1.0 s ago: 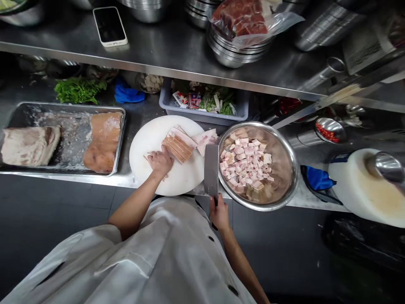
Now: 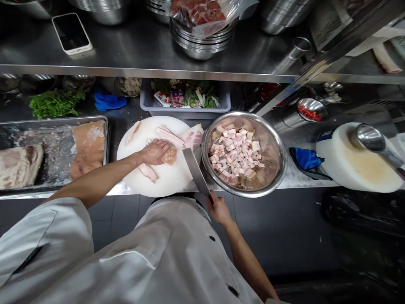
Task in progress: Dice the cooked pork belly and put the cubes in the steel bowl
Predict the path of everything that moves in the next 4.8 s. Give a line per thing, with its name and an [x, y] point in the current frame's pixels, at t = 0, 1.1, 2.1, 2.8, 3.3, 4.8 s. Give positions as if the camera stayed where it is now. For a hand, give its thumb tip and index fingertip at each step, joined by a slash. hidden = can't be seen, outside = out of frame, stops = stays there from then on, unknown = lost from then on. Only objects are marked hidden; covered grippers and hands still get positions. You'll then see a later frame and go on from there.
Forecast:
steel cleaver: [197, 173] [182, 164] [166, 162] [169, 160] [159, 158] [163, 166]
bunch of brown-skinned pork belly strips: [163, 153] [137, 155] [150, 163] [153, 162] [154, 162] [156, 160]
left hand: [165, 162]/[171, 147] [134, 153]/[144, 149] [157, 171]/[145, 154] [159, 169]/[155, 155] stops
right hand: [207, 198]/[206, 196] [195, 185]/[195, 179] [183, 183]/[183, 180] [187, 182]/[184, 177] [182, 182]/[178, 178] [184, 187]/[180, 184]

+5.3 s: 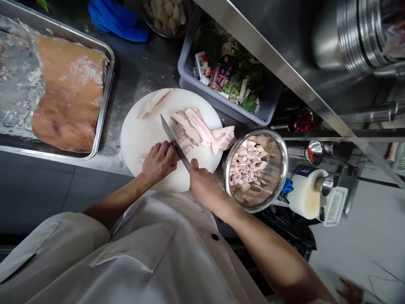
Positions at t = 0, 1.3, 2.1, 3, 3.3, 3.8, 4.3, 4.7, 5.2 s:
steel cleaver: [177, 145] [169, 144] [177, 170] [163, 140] [171, 167] [161, 149] [158, 141] [169, 171] [159, 152]
left hand: [172, 161]/[173, 150] [169, 163]/[170, 151] [164, 165]/[165, 153] [164, 167]/[164, 152] [162, 168]/[161, 154] [163, 166]/[162, 156] [161, 169]/[160, 156] [160, 169]/[160, 157] [161, 168]/[159, 159]
right hand: [196, 183]/[191, 171] [187, 179]/[184, 168] [202, 209]/[194, 200] [180, 172]/[181, 161] [196, 206]/[190, 193] [185, 189]/[179, 177] [177, 174]/[177, 163] [195, 211]/[189, 198] [179, 189]/[176, 174]

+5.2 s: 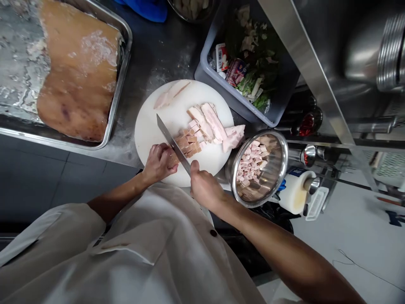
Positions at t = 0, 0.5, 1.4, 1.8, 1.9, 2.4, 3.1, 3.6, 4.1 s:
steel cleaver: [174, 145] [172, 134] [165, 146] [156, 128] [150, 127] [175, 153] [194, 161] [185, 162] [178, 150]
bunch of brown-skinned pork belly strips: [182, 146] [182, 148] [181, 146] [181, 144] [180, 145] [189, 146] [199, 143] stops
left hand: [173, 162]/[173, 152] [172, 166]/[170, 152] [172, 165]/[168, 158] [165, 153]/[162, 147] [164, 154]/[161, 148] [154, 146]/[144, 135] [165, 145]/[168, 141] [169, 147]/[172, 145] [170, 147]/[171, 148]
right hand: [194, 183]/[190, 169] [190, 174]/[188, 164] [188, 182]/[186, 175] [178, 165]/[176, 154] [173, 163]/[172, 151] [191, 175]/[193, 160] [206, 196]/[203, 183] [202, 207]/[198, 185] [193, 193]/[191, 174]

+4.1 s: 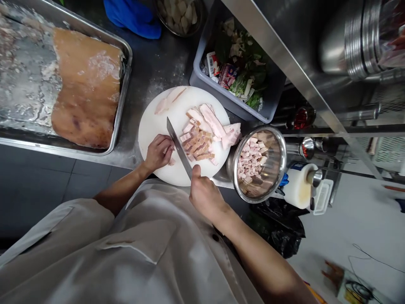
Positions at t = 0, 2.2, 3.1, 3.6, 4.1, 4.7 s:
steel cleaver: [180, 149] [221, 180] [190, 168] [256, 192] [266, 187] [220, 172]
bunch of brown-skinned pork belly strips: [199, 143] [199, 143] [196, 137] [279, 167] hidden hidden
left hand: [173, 148]/[174, 149] [167, 145]/[168, 138] [204, 153]/[204, 132] [279, 187]/[288, 163] [196, 123]/[190, 119] [192, 133]/[198, 127]
right hand: [198, 188]/[194, 171] [219, 200]/[218, 195] [188, 175]/[188, 169] [257, 194]/[253, 187] [261, 203]/[257, 200] [223, 189]/[219, 182]

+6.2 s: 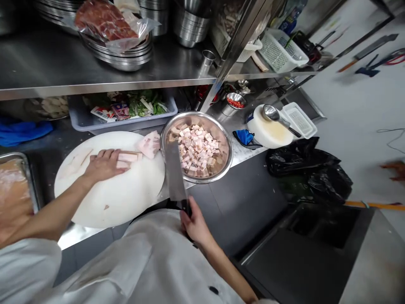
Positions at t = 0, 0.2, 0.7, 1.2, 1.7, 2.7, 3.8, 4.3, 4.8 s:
steel cleaver: [175, 173] [152, 178] [149, 170] [143, 180] [138, 184] [128, 171] [125, 177] [128, 181] [129, 188]
bunch of pale pork belly strips: [121, 158] [117, 171] [113, 178] [109, 188] [107, 196] [116, 183] stops
left hand: [127, 166]/[119, 152] [126, 177]/[113, 170] [113, 187]/[113, 182] [117, 194]/[114, 190] [115, 197]/[112, 184] [131, 181]/[132, 177] [127, 185]/[127, 183] [124, 189]/[124, 186] [120, 189]/[122, 187]
right hand: [179, 212]/[180, 203] [171, 205]/[170, 197] [167, 193]/[166, 187] [162, 200]/[160, 193] [161, 202]/[157, 197] [151, 187]/[154, 183] [146, 193]/[151, 189] [147, 198]/[150, 193] [149, 204]/[151, 199]

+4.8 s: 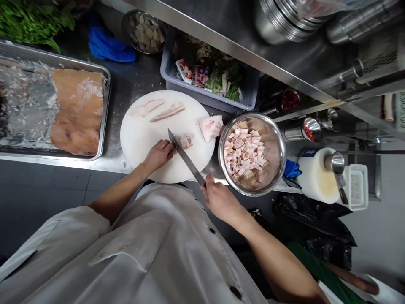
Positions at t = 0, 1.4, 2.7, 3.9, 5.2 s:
steel cleaver: [187, 158] [163, 142] [169, 162] [181, 131] [196, 157]
bunch of pale pork belly strips: [175, 146] [173, 143] [173, 143] [162, 148] [191, 130]
left hand: [172, 151]/[173, 150] [164, 153]/[166, 155] [158, 160]/[160, 156] [159, 146]/[156, 136] [205, 144]/[200, 127]
right hand: [200, 185]/[202, 181] [179, 171]/[183, 168] [187, 194]/[190, 189] [186, 169]/[188, 169] [204, 180]/[202, 179]

